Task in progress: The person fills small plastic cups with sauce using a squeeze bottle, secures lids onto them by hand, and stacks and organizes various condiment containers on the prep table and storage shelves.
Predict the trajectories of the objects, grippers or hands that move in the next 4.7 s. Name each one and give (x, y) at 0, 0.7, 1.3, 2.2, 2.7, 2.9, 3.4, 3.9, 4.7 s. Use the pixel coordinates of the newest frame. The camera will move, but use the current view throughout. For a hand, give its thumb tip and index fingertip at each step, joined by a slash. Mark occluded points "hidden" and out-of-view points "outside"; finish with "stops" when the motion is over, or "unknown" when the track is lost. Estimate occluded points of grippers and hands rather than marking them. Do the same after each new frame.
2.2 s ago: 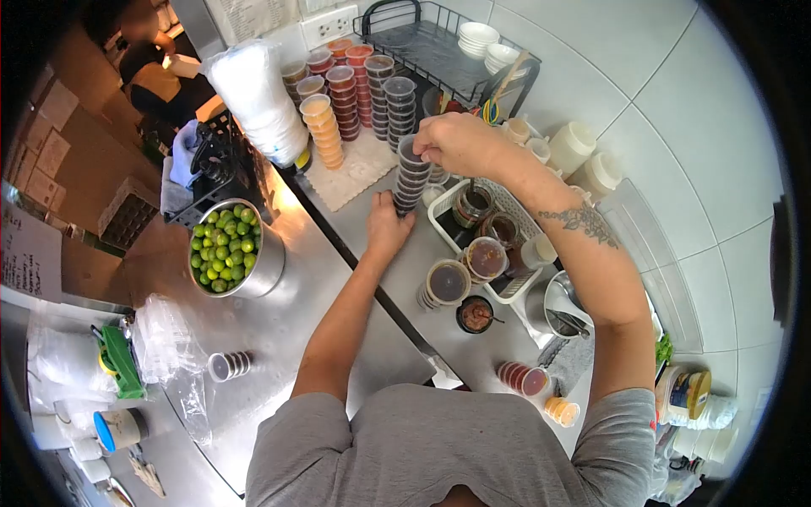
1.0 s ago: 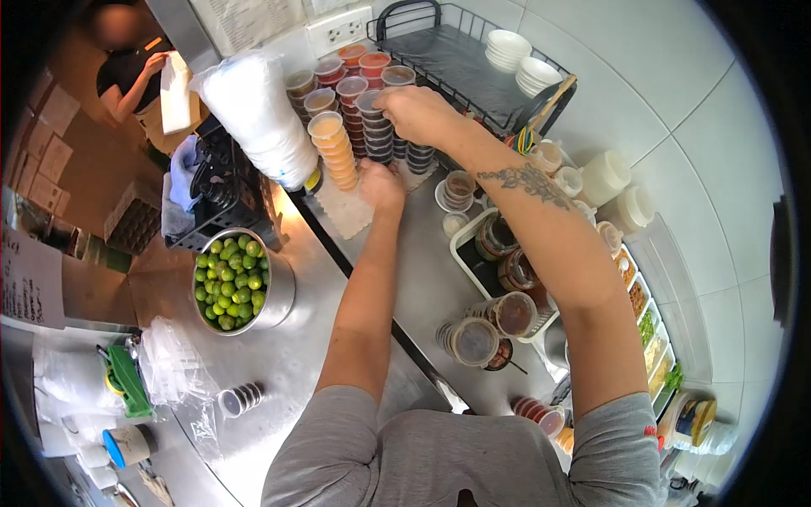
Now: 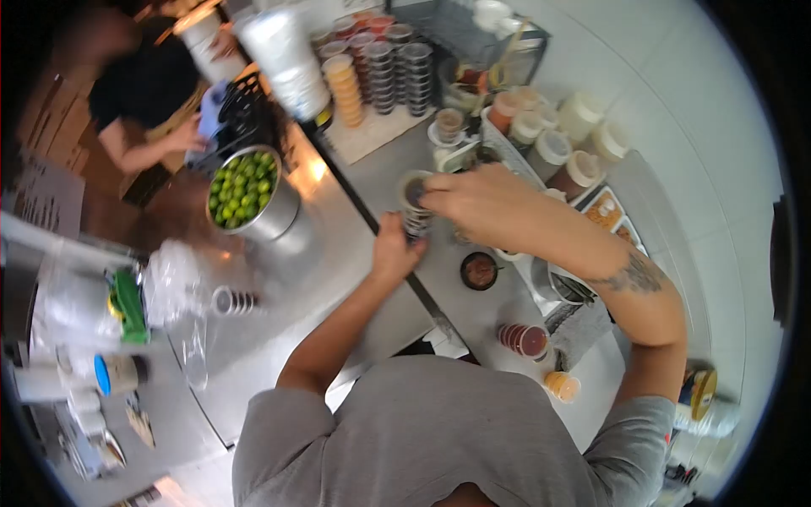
tall stack of dark sauce cups: (416, 205) (394, 85) (394, 82) hidden hidden hidden (398, 94) stops
tall stack of brown sauce cups: (483, 203) (483, 203) (483, 203) (483, 203) (483, 203) (483, 203) (483, 203) (469, 211) (372, 100)
left hand: (420, 239)/(406, 217) (404, 124)/(385, 115) (414, 116)/(383, 115) (368, 116)/(345, 103) (373, 114)/(349, 102) (370, 113)/(346, 102) (402, 187)/(416, 171) (460, 243)/(450, 222) (383, 134)/(363, 124)
right hand: (464, 213)/(442, 205) (412, 68)/(402, 67) (406, 72)/(407, 73) (360, 74)/(359, 70) (363, 71)/(364, 69) (361, 66)/(350, 61) (451, 72)/(443, 68) (499, 206)/(496, 200) (374, 80)/(373, 77)

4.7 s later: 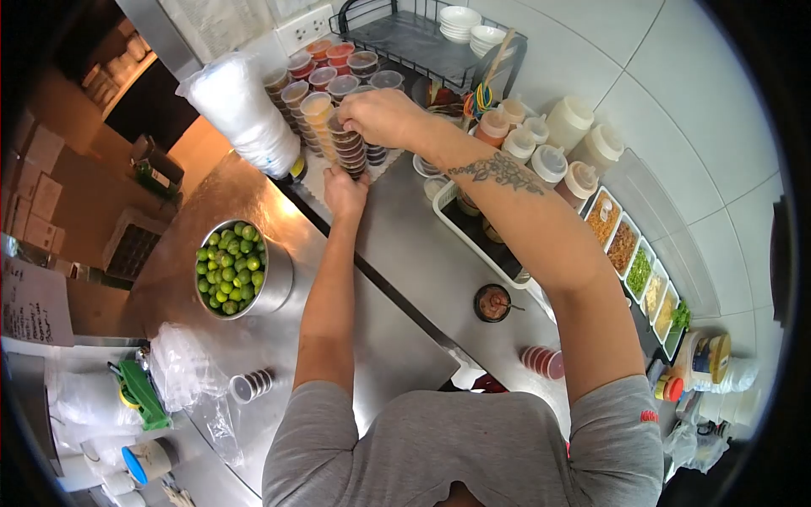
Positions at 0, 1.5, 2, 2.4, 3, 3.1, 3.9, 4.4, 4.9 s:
left hand: (365, 175)/(341, 168) (489, 354)/(503, 326) (522, 372)/(519, 340) (397, 421)/(379, 412) (289, 413)/(251, 404) (291, 416)/(253, 406) (278, 377)/(249, 370) (433, 465)/(434, 463) (413, 464)/(414, 462)
right hand: (348, 125)/(346, 122) (615, 388)/(611, 377) (617, 411)/(640, 391) (590, 415)/(608, 400) (587, 415)/(607, 407) (585, 415)/(604, 406) (582, 417)/(602, 408) (586, 416)/(591, 414) (576, 415)/(598, 403)

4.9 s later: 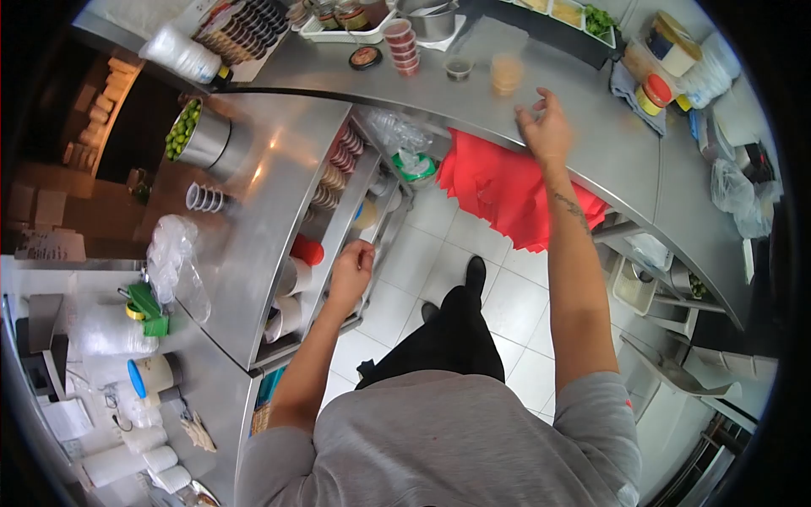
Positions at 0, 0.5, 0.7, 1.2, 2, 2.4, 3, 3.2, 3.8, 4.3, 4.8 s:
stack of red sauce cups: (402, 49) (402, 49) (402, 49) (402, 49) (396, 41) (401, 43) (398, 25) (394, 19) (362, 45) (353, 51) (457, 75)
lidded cup of red sauce: (398, 32) (398, 32) (400, 30) (311, 18) (212, 15) hidden hidden hidden hidden hidden hidden
left hand: (368, 252)/(369, 250) (390, 53)/(378, 47) (411, 37)/(391, 28) (323, 21)/(306, 20) (214, 18)/(210, 10) outside (370, 54)/(360, 40) (365, 62)/(355, 50) (379, 82)/(364, 63) (367, 86)/(352, 69) (441, 75)/(443, 50)
right hand: (519, 109)/(539, 91) (522, 109)/(540, 93) (524, 109)/(540, 94) (507, 124)/(516, 108) (389, 66)/(406, 43) (390, 66)/(406, 46) (389, 54)/(396, 37) (388, 48)/(393, 33) (372, 63)/(366, 46) (357, 77)/(352, 46) (449, 100)/(466, 76)

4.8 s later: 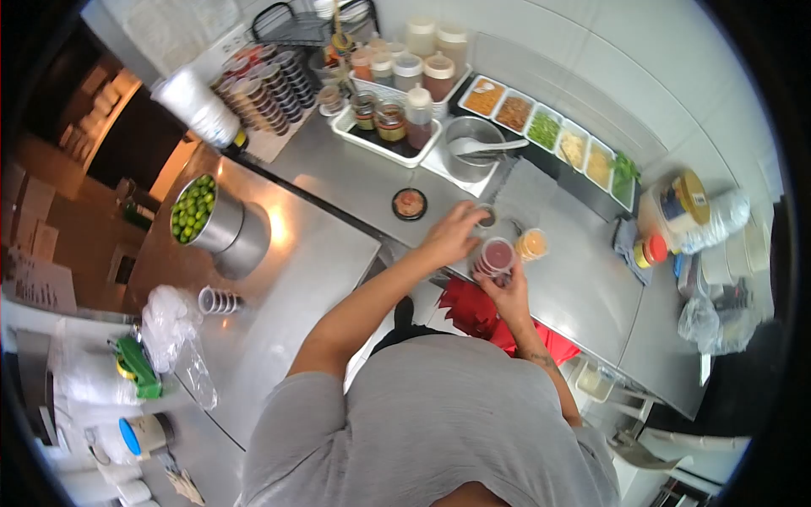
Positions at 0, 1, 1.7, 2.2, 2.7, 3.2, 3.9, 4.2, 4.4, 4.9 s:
stack of red sauce cups: (493, 259) (475, 234) (478, 234) (480, 232) (472, 226) (466, 217) (477, 218) stops
lidded cup of dark sauce: (484, 215) (254, 64) hidden hidden hidden hidden hidden hidden hidden hidden
short stack of dark sauce cups: (219, 300) (219, 300) (219, 300) (219, 300) (215, 302) (249, 301) (410, 324) (392, 362) (380, 382) (374, 385)
stack of orange sauce cups: hidden hidden hidden hidden hidden hidden (346, 298) (346, 298) (346, 298) (334, 310)
left hand: (473, 237)/(482, 214) (257, 70)/(251, 57) (281, 127)/(267, 126) (281, 147)/(269, 142) (230, 309)/(205, 306) (272, 299)/(242, 297) (426, 330)/(394, 312) (408, 364)/(377, 355) (394, 381)/(365, 376) (387, 383)/(362, 380)
right hand: (477, 274)/(497, 248) (455, 245)/(479, 224) (456, 245)/(479, 224) (455, 243)/(469, 226) (455, 244)/(474, 218) (451, 245)/(475, 218) (468, 252)/(500, 228) (389, 310)/(388, 300) (350, 303)/(352, 284) (337, 315)/(344, 294)

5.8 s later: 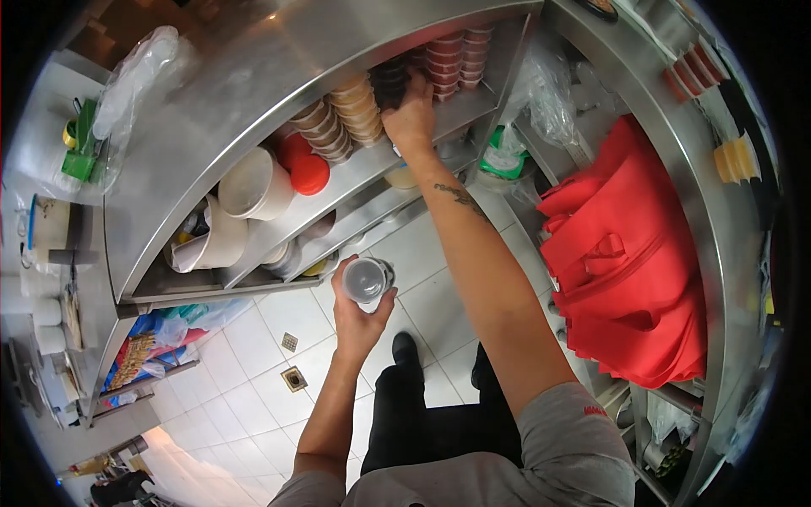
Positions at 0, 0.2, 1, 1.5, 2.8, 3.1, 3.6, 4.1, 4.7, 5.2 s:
short stack of dark sauce cups: (367, 279) (356, 278) (339, 295) (312, 301) (330, 282) (348, 286) (239, 153) outside outside outside
short stack of dark sauce cups: (390, 84) (393, 85) hidden hidden hidden (393, 100) (412, 96) (565, 67) (622, 12) (625, 8)
stack of red sauce cups: (444, 66) (444, 66) (444, 66) (444, 66) (444, 66) (444, 66) (444, 66) (444, 66) (439, 69) (415, 84)
left hand: (392, 292)/(350, 259) (384, 291)/(342, 258) (369, 313)/(322, 268) (348, 320)/(296, 270) (362, 301)/(319, 257) (378, 306)/(337, 260) (305, 178)/(228, 128) (311, 23)/(250, 11) (461, 83)/(404, 63) (439, 90)/(382, 75)
right hand: (388, 102)/(413, 68) (393, 96)/(413, 66) (410, 63)/(415, 57) (416, 77)/(415, 80) (378, 103)/(410, 69) (375, 102)/(409, 74) (398, 114)/(425, 86) (534, 103)/(560, 66) (604, 40)/(617, 18) (611, 37)/(619, 14)

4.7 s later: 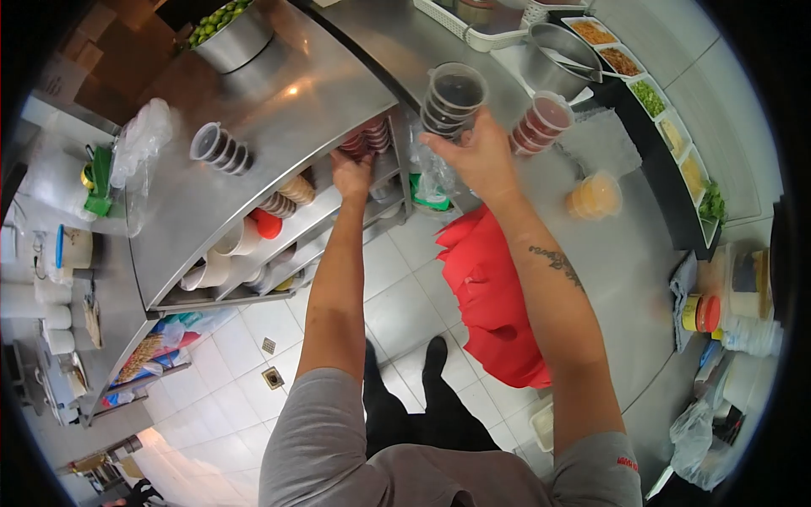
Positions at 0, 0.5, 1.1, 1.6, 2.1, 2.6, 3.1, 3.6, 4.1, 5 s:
short stack of dark sauce cups: (221, 148) (221, 148) (221, 148) (221, 148) (221, 148) (221, 148) (221, 148) (221, 148) (245, 144) (342, 181)
short stack of dark sauce cups: (451, 101) (448, 101) (448, 102) (439, 109) (429, 111) (377, 169) (354, 150) stops
stack of red sauce cups: (354, 144) (336, 158) (333, 158) (330, 157) (330, 157) (330, 157) (330, 157) (330, 157) (330, 157) hidden
left hand: (371, 153)/(329, 142) (353, 162)/(312, 154) (337, 139)/(322, 141) (405, 162)/(388, 112) (427, 156)/(409, 102) (396, 192)/(370, 175) (369, 164)/(334, 148) (292, 189)/(254, 175) (274, 154)/(219, 142) (359, 195)/(321, 177)
right hand: (426, 138)/(454, 104) (422, 139)/(452, 103) (418, 138)/(449, 101) (421, 145)/(445, 104) (414, 159)/(436, 108) (414, 157)/(434, 95) (418, 130)/(435, 126) (424, 125)/(432, 124) (425, 123)/(434, 124) (432, 117)/(433, 125)

